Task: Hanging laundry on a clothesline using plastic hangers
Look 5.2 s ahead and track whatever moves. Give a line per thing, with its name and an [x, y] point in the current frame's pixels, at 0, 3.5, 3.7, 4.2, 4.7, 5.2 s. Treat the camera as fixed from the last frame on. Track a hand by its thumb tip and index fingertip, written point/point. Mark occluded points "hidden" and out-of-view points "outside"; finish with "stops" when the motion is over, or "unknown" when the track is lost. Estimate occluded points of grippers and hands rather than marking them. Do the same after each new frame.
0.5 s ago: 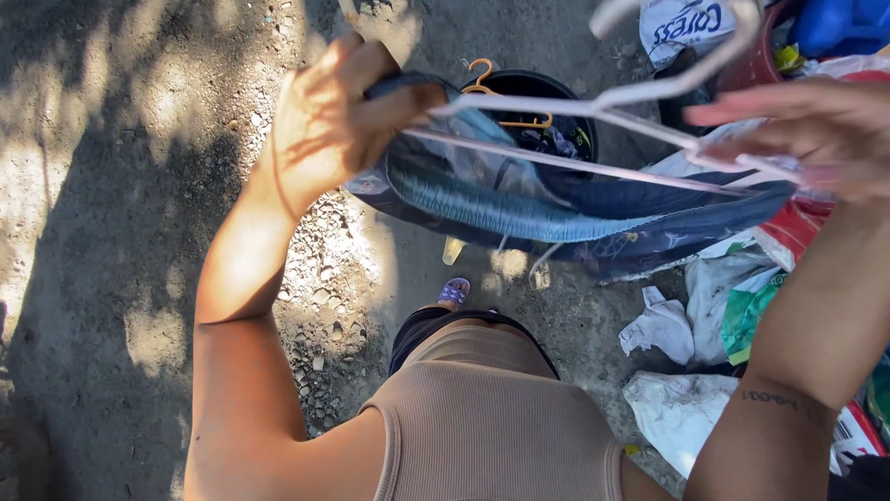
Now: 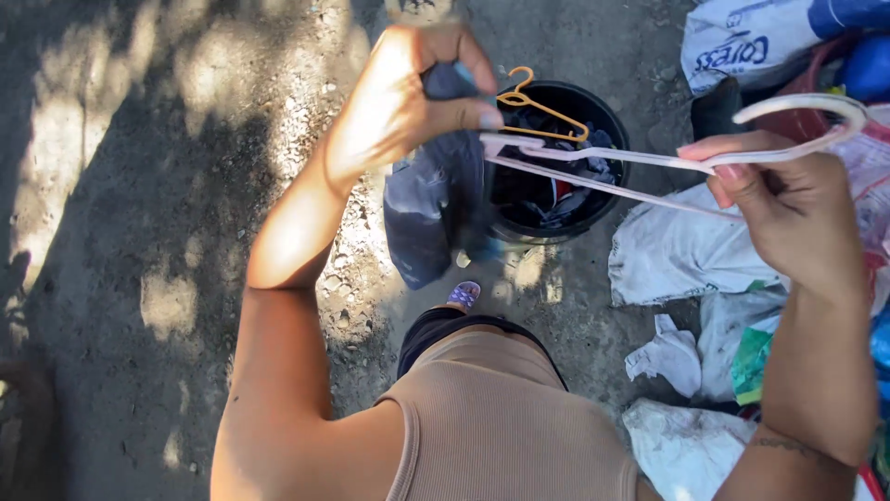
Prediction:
navy patterned shorts: [434, 195] [506, 181] [496, 188] [523, 207] [531, 243] [532, 250]
pale pink plastic hanger: [667, 164] hidden [523, 60] [539, 70] [547, 113] [591, 158]
right hand: [722, 164]/[691, 153] [695, 191]/[705, 165] [704, 166]/[704, 157] [740, 140]/[725, 136] [733, 216]/[704, 199] [739, 182]/[697, 149]

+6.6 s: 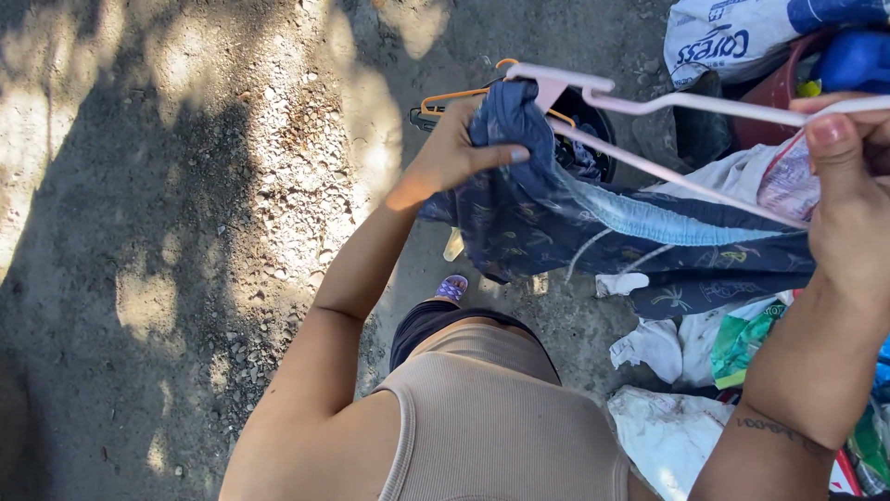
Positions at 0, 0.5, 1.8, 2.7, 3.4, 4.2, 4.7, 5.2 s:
navy patterned shorts: [612, 237] [618, 225] [718, 311] outside outside outside outside outside
pale pink plastic hanger: [744, 118] [765, 83] [883, 258] outside outside outside outside outside
left hand: [528, 155]/[532, 128] [415, 38]/[426, 19] [766, 268]/[809, 270] outside outside outside outside outside
right hand: [821, 111]/[804, 116] [868, 75]/[836, 79] outside outside outside outside outside outside

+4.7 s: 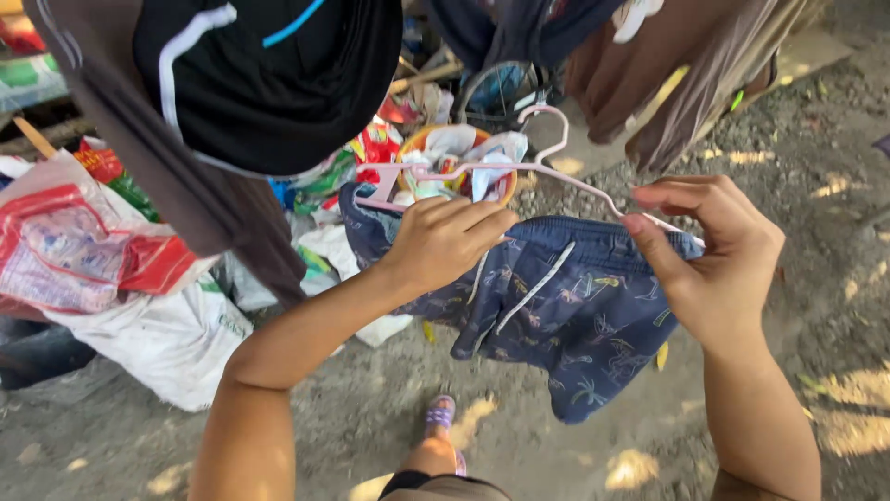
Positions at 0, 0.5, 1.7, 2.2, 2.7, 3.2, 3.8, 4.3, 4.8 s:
navy patterned shorts: [535, 299] [572, 177] [633, 106] [614, 101] [635, 123] [631, 147] [655, 163] [623, 200] [557, 227]
pale pink plastic hanger: [528, 174] [588, 52] outside outside outside outside [623, 52] [602, 109] [574, 134]
pink clothespin: hidden hidden outside outside outside [594, 82] [632, 139] [618, 167] [573, 194]
left hand: [507, 219]/[505, 221] [553, 105]/[558, 92] [618, 13]/outside [597, 14]/outside [575, 36]/[579, 15] [582, 53]/[588, 56] [580, 210]/[570, 188] [513, 207]/[500, 224] [399, 240]/[413, 218]
right hand: [628, 209]/[641, 194] [621, 105]/[616, 89] outside outside [643, 6]/outside [651, 25]/[642, 45] [708, 56]/[704, 21] [680, 99]/[669, 79] [627, 127]/[624, 109]

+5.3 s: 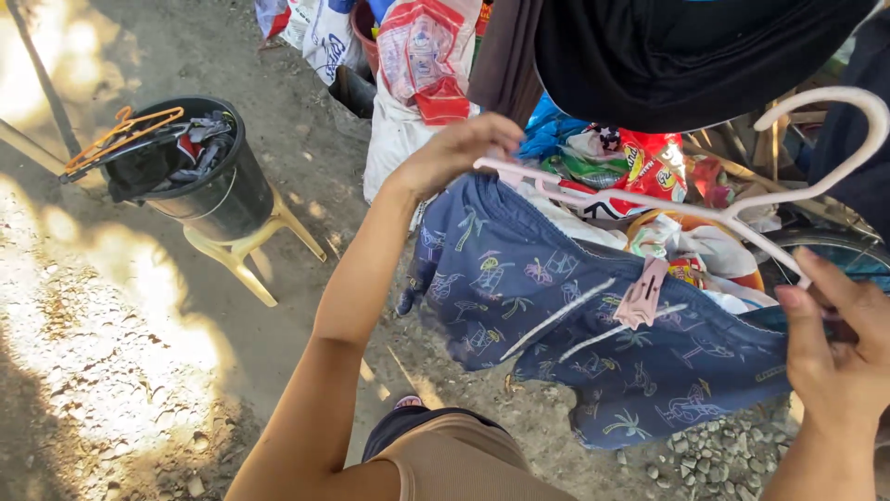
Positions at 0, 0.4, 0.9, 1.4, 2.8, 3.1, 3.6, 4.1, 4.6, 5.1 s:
navy patterned shorts: [591, 313] [529, 288] [452, 266] [367, 240] [338, 39] outside outside outside outside outside
pale pink plastic hanger: [695, 220] [603, 188] [482, 157] [340, 124] outside outside outside outside outside outside
pink clothespin: [641, 294] [569, 261] [467, 231] [349, 204] outside outside outside outside outside outside
left hand: [494, 149]/[511, 148] [412, 183]/[415, 169] [287, 151]/[271, 111] [277, 141]/[283, 106] outside outside outside outside outside outside
right hand: [786, 287]/[811, 256] [689, 239]/[712, 213] [568, 211]/[585, 187] [455, 176]/[462, 148] [404, 24]/outside outside outside outside outside outside

